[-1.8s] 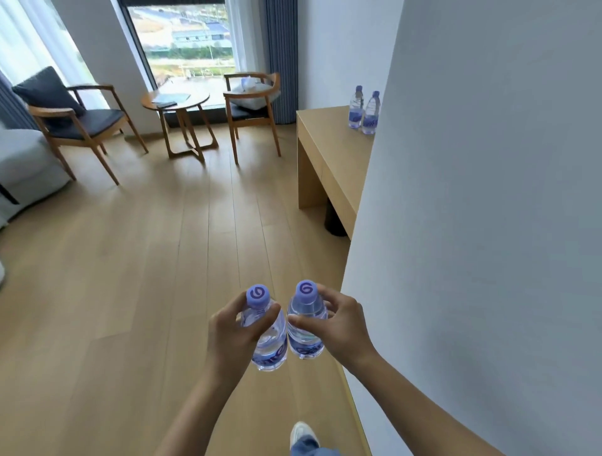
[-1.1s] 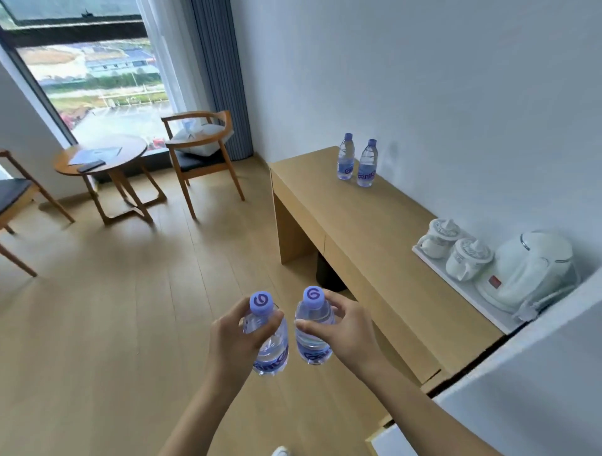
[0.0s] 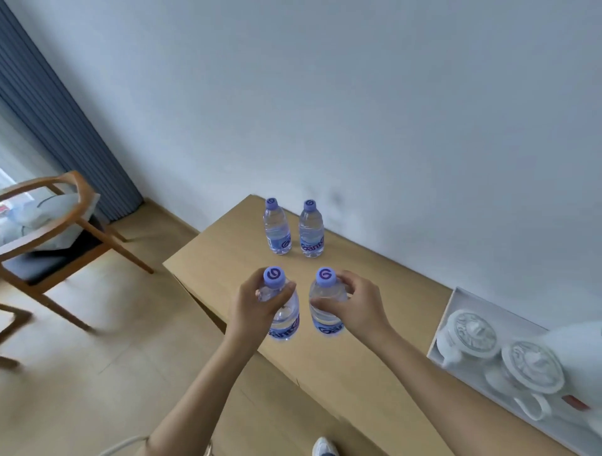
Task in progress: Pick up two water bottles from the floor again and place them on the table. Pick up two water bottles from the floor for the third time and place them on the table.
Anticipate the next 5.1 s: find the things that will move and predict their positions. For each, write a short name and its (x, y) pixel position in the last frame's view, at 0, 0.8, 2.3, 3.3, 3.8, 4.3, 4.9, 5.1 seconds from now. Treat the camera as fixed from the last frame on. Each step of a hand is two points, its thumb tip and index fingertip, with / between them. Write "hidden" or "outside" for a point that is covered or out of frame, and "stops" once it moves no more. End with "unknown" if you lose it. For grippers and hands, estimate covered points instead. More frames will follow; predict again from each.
clear water bottle with blue cap: (280, 307) (333, 258) hidden hidden hidden hidden hidden hidden
clear water bottle with blue cap: (327, 303) (373, 253) (398, 389) hidden hidden hidden hidden hidden
left hand: (293, 284)/(286, 279) (345, 252)/(339, 246) outside unknown
right hand: (312, 301)/(320, 284) (367, 262)/(387, 258) outside unknown

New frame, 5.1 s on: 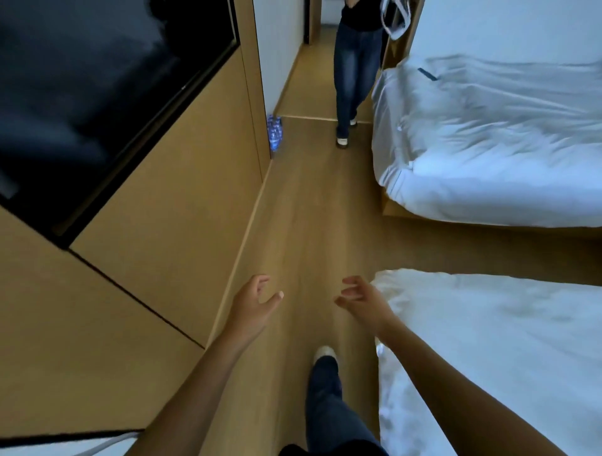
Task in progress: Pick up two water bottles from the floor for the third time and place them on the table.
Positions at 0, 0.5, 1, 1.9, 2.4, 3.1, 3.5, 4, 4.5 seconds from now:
left hand: (281, 291)/(272, 277) (302, 163)/(294, 159) (289, 99)/(284, 97) (289, 47)/(285, 47) (286, 36)/(285, 34) (276, 30)/(272, 32) (273, 41)/(268, 44) (279, 73)/(275, 77) (283, 110)/(280, 112)
right hand: (333, 296)/(341, 283) (337, 173)/(341, 167) (315, 110)/(319, 108) (302, 55)/(305, 56) (299, 38)/(302, 40) (286, 30)/(286, 32) (280, 33)/(278, 37) (284, 65)/(282, 68) (286, 106)/(283, 107)

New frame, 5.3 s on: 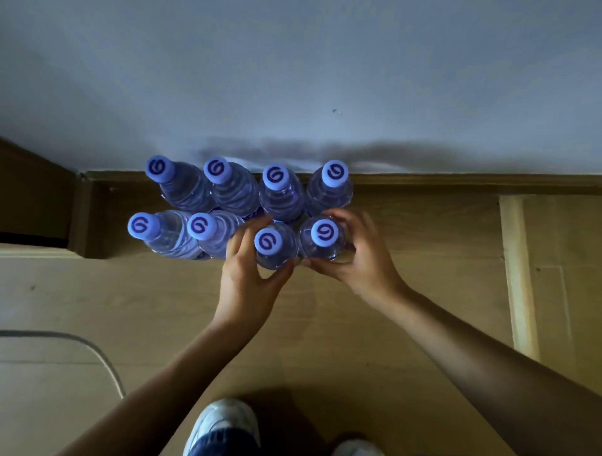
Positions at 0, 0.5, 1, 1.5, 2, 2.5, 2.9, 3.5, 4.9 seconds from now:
clear water bottle with blue cap: (275, 244) (279, 251) (272, 279) hidden hidden hidden hidden hidden hidden
clear water bottle with blue cap: (322, 238) (324, 238) (342, 261) hidden hidden hidden hidden hidden hidden
left hand: (294, 260)/(273, 220) (296, 269)/(278, 227) (302, 286)/(277, 230) unknown
right hand: (304, 262)/(325, 213) (301, 264)/(320, 213) (312, 285)/(336, 252) unknown

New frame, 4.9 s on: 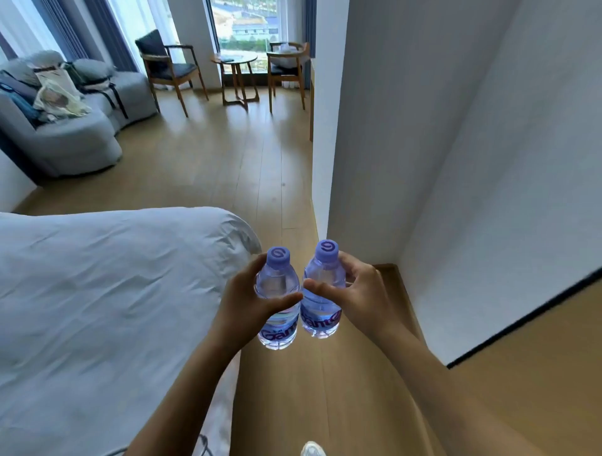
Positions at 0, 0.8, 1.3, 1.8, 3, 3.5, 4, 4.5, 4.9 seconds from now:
clear water bottle with blue cap: (277, 300) (235, 119) (248, 86) (254, 63) (288, 30) (307, 28) (323, 30) (332, 33) (340, 34)
clear water bottle with blue cap: (324, 291) (262, 129) (265, 86) (269, 63) (298, 32) (314, 30) (329, 30) (339, 34) (347, 37)
left hand: (302, 295)/(288, 259) (245, 119)/(241, 105) (256, 87)/(252, 77) (261, 64)/(258, 55) (292, 32)/(292, 24) (310, 29)/(312, 24) (325, 32)/(326, 26) (334, 35)/(335, 30) (342, 36)/(343, 31)
right hand: (306, 281)/(315, 262) (254, 124)/(261, 120) (258, 82)/(263, 80) (263, 58)/(269, 59) (294, 29)/(299, 29) (311, 28)/(316, 27) (326, 29)/(331, 27) (337, 33)/(341, 32) (346, 37)/(350, 34)

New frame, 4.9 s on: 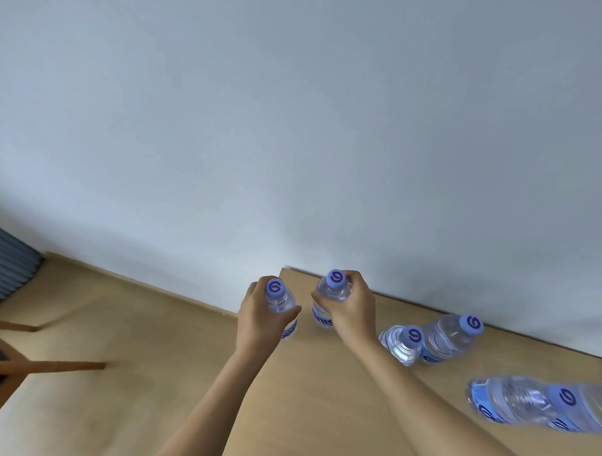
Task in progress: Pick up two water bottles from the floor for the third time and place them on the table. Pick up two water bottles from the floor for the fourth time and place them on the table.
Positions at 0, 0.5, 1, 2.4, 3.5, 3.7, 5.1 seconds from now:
clear water bottle with blue cap: (281, 307) (294, 269) (297, 270) hidden hidden hidden hidden
clear water bottle with blue cap: (330, 298) (331, 281) (333, 279) hidden hidden hidden hidden
left hand: (299, 309)/(284, 291) (308, 270)/(295, 254) (314, 276)/(297, 258) outside unknown
right hand: (315, 295)/(333, 283) (317, 270)/(341, 271) (315, 268)/(345, 269) unknown

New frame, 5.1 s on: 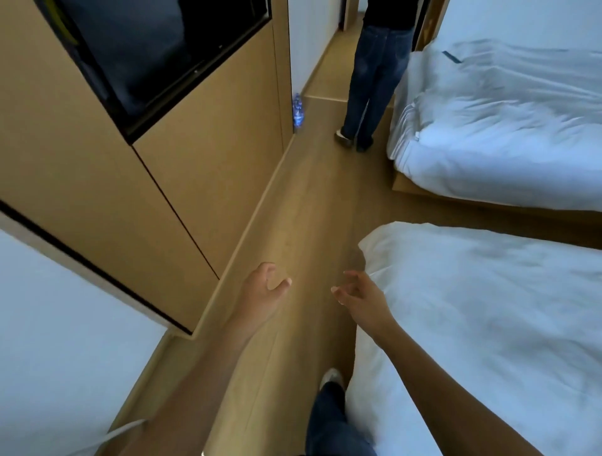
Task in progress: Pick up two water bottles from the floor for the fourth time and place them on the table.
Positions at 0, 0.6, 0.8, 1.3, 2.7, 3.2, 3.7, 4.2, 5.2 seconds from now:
left hand: (289, 277)/(278, 265) (340, 149)/(330, 148) (347, 123)/(339, 123) (347, 76)/(340, 78) (324, 19)/(321, 21) (312, 27)/(308, 31) (304, 45)/(301, 48) (304, 91)/(299, 94) (303, 114)/(296, 113)
right hand: (332, 283)/(343, 271) (372, 157)/(378, 155) (375, 128)/(381, 126) (371, 83)/(376, 83) (349, 20)/(351, 21) (328, 19)/(326, 20) (313, 36)/(311, 38) (308, 83)/(306, 84) (302, 112)/(297, 109)

